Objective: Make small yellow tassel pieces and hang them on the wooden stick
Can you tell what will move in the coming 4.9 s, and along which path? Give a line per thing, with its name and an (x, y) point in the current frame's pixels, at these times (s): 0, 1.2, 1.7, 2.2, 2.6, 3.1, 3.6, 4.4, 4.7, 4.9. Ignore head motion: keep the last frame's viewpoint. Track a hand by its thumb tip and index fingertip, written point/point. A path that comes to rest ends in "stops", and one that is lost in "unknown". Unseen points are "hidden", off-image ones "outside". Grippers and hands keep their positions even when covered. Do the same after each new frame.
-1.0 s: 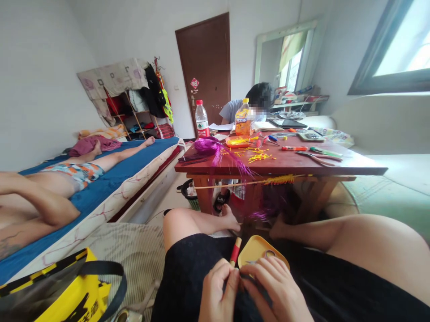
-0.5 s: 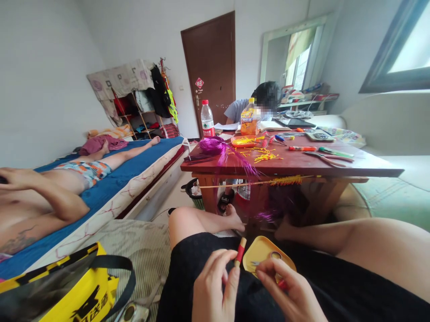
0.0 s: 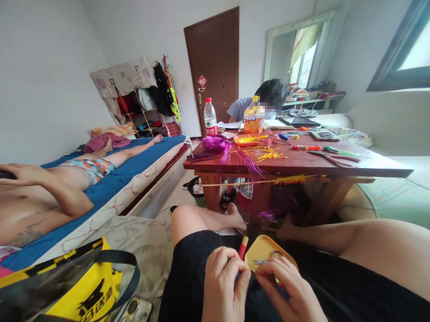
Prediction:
red lighter: (284, 284) (284, 284) (284, 284) (284, 284) (282, 273) (282, 265) (261, 263) (267, 272) stops
small green stick tool: hidden hidden hidden (254, 287) (270, 278) stops
thin dark wire stem: (222, 246) hidden hidden hidden (226, 250) (238, 282) (238, 302) stops
left hand: (247, 269)/(247, 277) (253, 279)/(252, 288) (253, 279)/(253, 289) (252, 277)/(251, 286) (233, 263)/(235, 288) (225, 264)/(230, 299) (233, 266)/(235, 308) (238, 264)/(239, 308) stops

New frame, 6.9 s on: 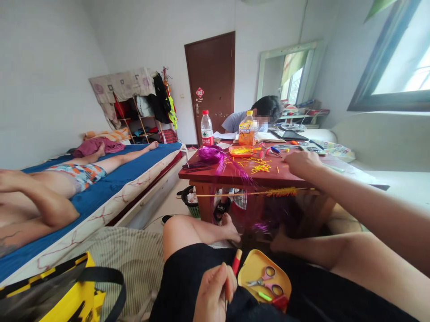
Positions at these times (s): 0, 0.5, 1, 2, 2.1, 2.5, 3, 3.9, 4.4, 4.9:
thin dark wire stem: (225, 297) (238, 297) (257, 280) (255, 278) (252, 265) (266, 275) (264, 281) (259, 283) (258, 281) (258, 279)
small yellow tassel piece: (285, 160) hidden hidden hidden hidden (267, 291) (270, 286) (261, 281) (268, 286) (262, 282)
left hand: (224, 266)/(227, 303) (227, 258)/(234, 294) (255, 289)/(254, 299) (257, 283)/(258, 301) (254, 279)/(255, 295) (263, 293)/(263, 308) (261, 292)/(260, 301) (258, 289)/(254, 292) (260, 300)/(260, 297) (260, 304)/(260, 300)
right hand: (279, 160)/(281, 161) (258, 302)/(258, 315) (279, 286)/(267, 285) (272, 281)/(260, 277) (274, 279)/(261, 272) (259, 289)/(260, 306) (260, 290)/(261, 305) (274, 310)/(259, 294) outside/(253, 312) (280, 313)/(259, 309)

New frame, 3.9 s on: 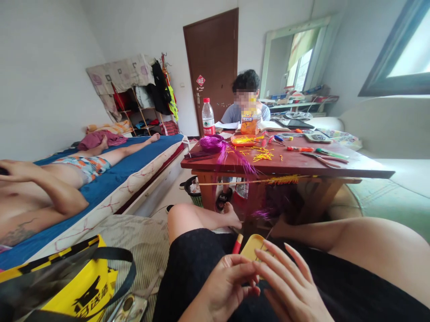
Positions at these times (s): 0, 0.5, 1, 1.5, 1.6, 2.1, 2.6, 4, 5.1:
thin dark wire stem: (257, 259) (257, 258) (257, 256) (257, 255) (257, 253) hidden hidden (247, 235) (245, 244)
small yellow tassel piece: (259, 259) (266, 261) (260, 258) (255, 256) (255, 253) hidden hidden (255, 227) (250, 235)
left hand: (257, 265)/(252, 267) (258, 274)/(258, 271) (257, 277)/(258, 273) (258, 260)/(262, 270) (254, 258)/(261, 269) (253, 263)/(264, 268) (261, 249)/(256, 256) (253, 233)/(250, 241) (247, 238)/(250, 247)
right hand: (271, 283)/(257, 269) (279, 300)/(251, 283) (276, 282)/(256, 280) (256, 253)/(253, 260) (254, 249)/(251, 256) (245, 238)/(251, 248) (267, 263)/(255, 267) (266, 248)/(247, 235) (271, 257)/(249, 231)

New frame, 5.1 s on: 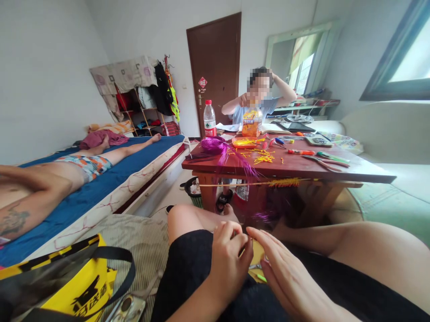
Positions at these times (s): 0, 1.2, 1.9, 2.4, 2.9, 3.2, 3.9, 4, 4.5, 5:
thin dark wire stem: (245, 245) hidden hidden hidden (244, 252) (244, 249) (244, 241) (245, 240) (258, 259) (262, 254)
small yellow tassel piece: (249, 237) hidden (252, 244) (253, 238) (253, 231) (253, 227) (254, 225) (254, 225) (258, 229) hidden
left hand: (247, 239)/(249, 249) (260, 273)/(262, 270) (259, 254)/(257, 263) (257, 256)/(262, 262) (262, 237)/(255, 242) (255, 234)/(250, 238) (252, 228)/(248, 231) (252, 232)/(247, 235) (260, 240)/(253, 243) (260, 241)/(261, 250)
right hand: (270, 259)/(249, 233) (275, 289)/(267, 283) (257, 245)/(254, 253) (247, 233)/(254, 241) (260, 244)/(247, 241) (264, 248)/(251, 244) (269, 245)/(245, 230) (267, 249)/(246, 237) (268, 249)/(254, 250) (252, 233)/(255, 244)

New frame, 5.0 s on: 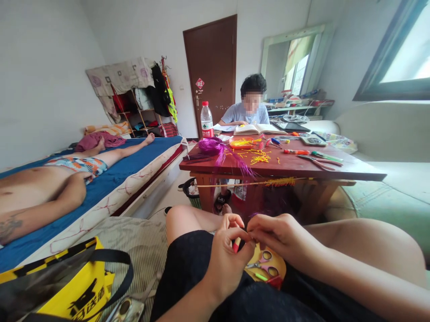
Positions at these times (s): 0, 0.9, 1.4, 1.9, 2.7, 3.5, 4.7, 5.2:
small yellow tassel piece: hidden hidden (254, 215) (255, 217) (257, 222) hidden (262, 229) hidden
left hand: (256, 240)/(258, 248) (250, 244)/(262, 245) (252, 224)/(247, 230) (255, 233)/(258, 241) (256, 230)/(250, 236) (254, 236)/(262, 245) (258, 238)/(249, 243) (252, 246)/(260, 250)
right hand: (249, 233)/(252, 243) (246, 221)/(250, 227) (258, 232)/(248, 232) (253, 221)/(254, 232) (259, 244)/(251, 243) (251, 218)/(251, 225) (263, 253)/(255, 254) (244, 222)/(252, 233)

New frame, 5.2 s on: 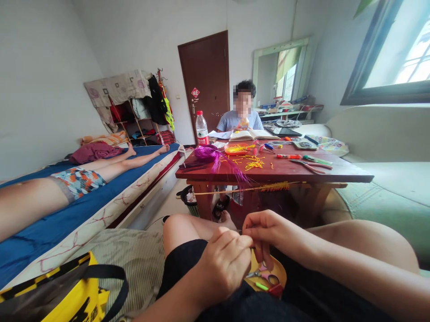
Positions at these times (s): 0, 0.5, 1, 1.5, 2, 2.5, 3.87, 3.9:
left hand: (248, 255)/(256, 258) (256, 247)/(250, 254) (247, 253)/(255, 263) (259, 257)/(253, 265) (250, 268)/(256, 271) (242, 250)/(250, 253) (252, 277)/(254, 282) (251, 277)/(254, 283)
right hand: (239, 230)/(248, 241) (258, 253)/(250, 261) (242, 234)/(249, 244) (255, 254)/(250, 265) (244, 244)/(249, 254) (251, 245)/(246, 251) (254, 278)/(260, 286) (254, 278)/(259, 285)

